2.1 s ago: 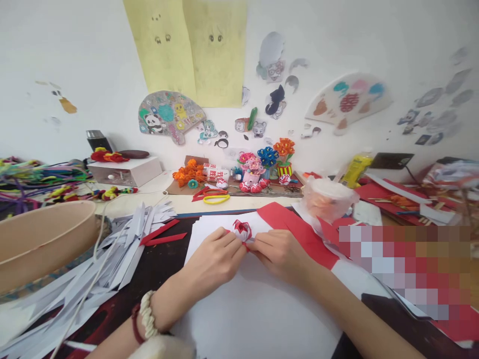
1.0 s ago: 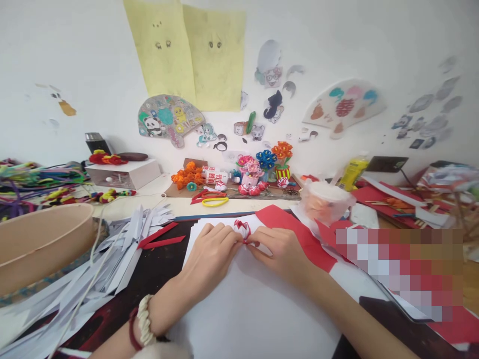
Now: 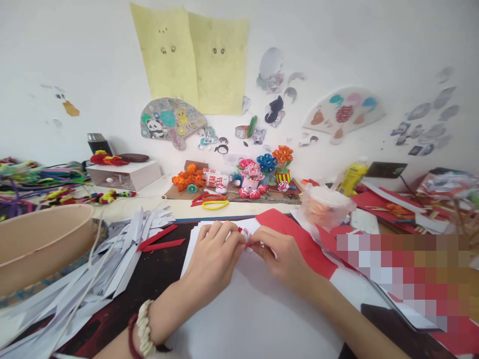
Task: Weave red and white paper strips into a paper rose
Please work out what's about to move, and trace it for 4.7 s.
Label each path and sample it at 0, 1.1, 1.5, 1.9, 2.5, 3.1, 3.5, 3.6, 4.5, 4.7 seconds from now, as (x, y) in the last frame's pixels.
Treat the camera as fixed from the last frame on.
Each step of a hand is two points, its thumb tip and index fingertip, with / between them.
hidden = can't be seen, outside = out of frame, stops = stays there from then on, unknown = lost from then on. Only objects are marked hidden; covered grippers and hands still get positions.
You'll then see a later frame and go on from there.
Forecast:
left hand: (240, 243)/(242, 248) (246, 245)/(244, 252) (243, 241)/(240, 251) (240, 237)/(237, 246) (238, 234)/(238, 243) (243, 243)/(240, 245) (242, 243)/(244, 247) (241, 241)/(243, 246) (241, 237)/(240, 233) (239, 233)/(240, 233)
right hand: (253, 243)/(250, 251) (252, 242)/(254, 247) (247, 249)/(254, 258) (250, 251)/(251, 260) (251, 252)/(247, 259) (250, 249)/(252, 259) (250, 250)/(254, 263) (250, 250)/(254, 263) (252, 254)/(257, 264) (251, 248)/(251, 257)

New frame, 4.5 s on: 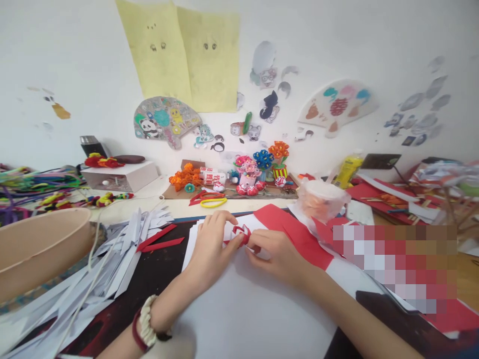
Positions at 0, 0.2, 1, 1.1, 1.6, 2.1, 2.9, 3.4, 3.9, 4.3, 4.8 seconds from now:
left hand: (239, 234)/(238, 230) (237, 229)/(238, 229) (244, 247)/(243, 248) (244, 247)/(244, 248) (244, 240)/(244, 239) (243, 241)/(244, 242) (239, 244)/(244, 246) (237, 247)/(243, 250) (238, 255)/(240, 263) (239, 244)/(242, 251) (241, 237)/(241, 248)
right hand: (250, 249)/(255, 258) (250, 244)/(249, 252) (254, 231)/(254, 234) (254, 232)/(253, 233) (250, 238)/(250, 223) (247, 242)/(245, 241) (249, 243)/(244, 246) (249, 245)/(246, 250) (251, 247)/(251, 262) (251, 240)/(248, 250) (244, 246)/(255, 247)

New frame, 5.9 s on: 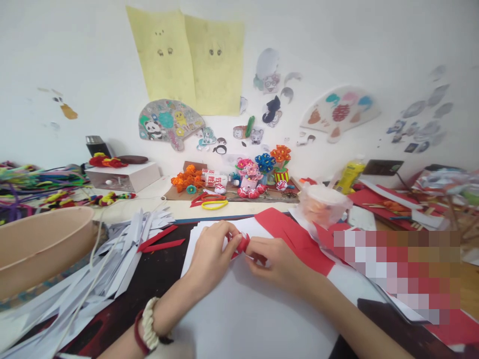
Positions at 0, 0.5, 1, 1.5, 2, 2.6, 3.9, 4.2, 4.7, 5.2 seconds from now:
red and white woven paper rose: (242, 243) (239, 239) (236, 242) (242, 228) (240, 235) stops
left hand: (238, 236)/(238, 243) (242, 237)/(238, 242) (239, 234)/(235, 242) (243, 247)/(244, 241) (241, 249)/(238, 258) (244, 251)/(240, 258) (240, 251)/(246, 252) (241, 251)/(246, 253) (241, 254)/(245, 256) (241, 254)/(245, 260)
right hand: (251, 259)/(253, 267) (250, 249)/(255, 259) (249, 253)/(250, 262) (253, 234)/(252, 243) (251, 241)/(261, 243) (246, 250)/(252, 252) (247, 249)/(251, 252) (248, 250)/(251, 253) (248, 251)/(252, 255) (252, 252)/(256, 259)

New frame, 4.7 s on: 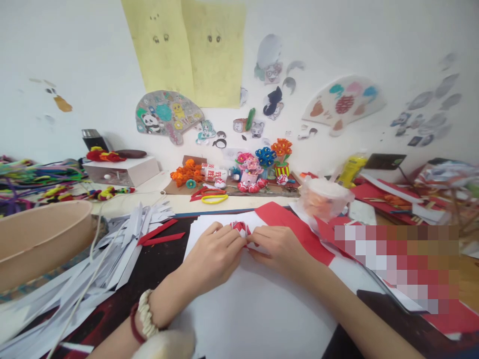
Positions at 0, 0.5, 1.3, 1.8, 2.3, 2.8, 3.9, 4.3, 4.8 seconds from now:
left hand: (241, 247)/(245, 249) (241, 247)/(245, 252) (243, 249)/(238, 260) (242, 248)/(244, 253) (244, 249)/(244, 254) (239, 239)/(241, 244) (236, 239)/(241, 244) (242, 241)/(245, 244) (240, 240)/(246, 243)
right hand: (248, 245)/(252, 248) (252, 245)/(255, 252) (255, 244)/(254, 255) (258, 241)/(256, 254) (257, 242)/(255, 255) (255, 238)/(252, 248) (252, 238)/(249, 244) (253, 236)/(249, 245) (249, 240)/(248, 245)

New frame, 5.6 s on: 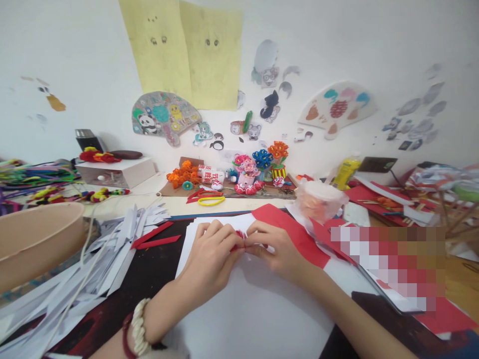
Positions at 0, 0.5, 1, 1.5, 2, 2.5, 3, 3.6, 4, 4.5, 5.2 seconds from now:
red and white woven paper rose: (239, 238) (237, 236) (237, 238) (238, 236) (239, 237) (239, 233) (237, 227) (245, 232) stops
left hand: (240, 247)/(242, 253) (239, 241)/(238, 248) (238, 235)/(238, 244) (237, 232)/(237, 241) (236, 231)/(236, 240) (236, 229)/(236, 236) (235, 229)/(236, 236) (240, 234)/(239, 241) (239, 234)/(240, 241) (242, 237)/(242, 241) (242, 240)/(244, 246)
right hand: (246, 246)/(244, 253) (241, 252)/(254, 254) (246, 252)/(251, 263) (249, 253)/(251, 262) (250, 255)/(251, 263) (247, 245)/(253, 256) (239, 243)/(248, 248) (242, 240)/(242, 213) (243, 239)/(241, 215) (249, 237)/(244, 221) (252, 227)/(242, 218)

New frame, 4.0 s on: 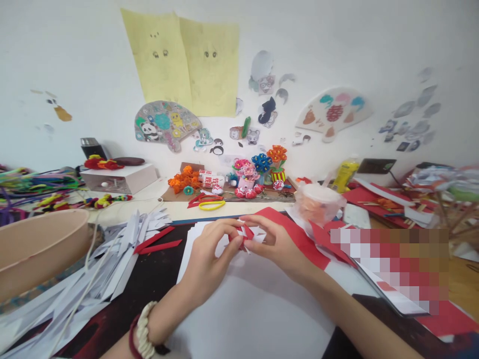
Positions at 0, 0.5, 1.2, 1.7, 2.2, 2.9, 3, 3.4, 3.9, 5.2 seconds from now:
red and white woven paper rose: (244, 235) (246, 234) (246, 235) (249, 236) (248, 237) (249, 239) (250, 239) (243, 234) (241, 237) (243, 223)
left hand: (239, 237)/(240, 244) (242, 240)/(242, 244) (242, 243)/(244, 249) (240, 237)/(243, 244) (239, 236)/(241, 243) (252, 250)/(246, 225) (252, 251)/(247, 228) (244, 245)/(241, 225) (240, 243)/(246, 226) (240, 243)/(240, 237)
right hand: (243, 242)/(242, 219) (248, 240)/(244, 225) (251, 230)/(242, 222) (247, 237)/(246, 235) (249, 236)/(244, 233) (264, 237)/(247, 202) (263, 237)/(249, 200) (256, 232)/(242, 216) (254, 236)/(240, 221) (257, 224)/(257, 224)

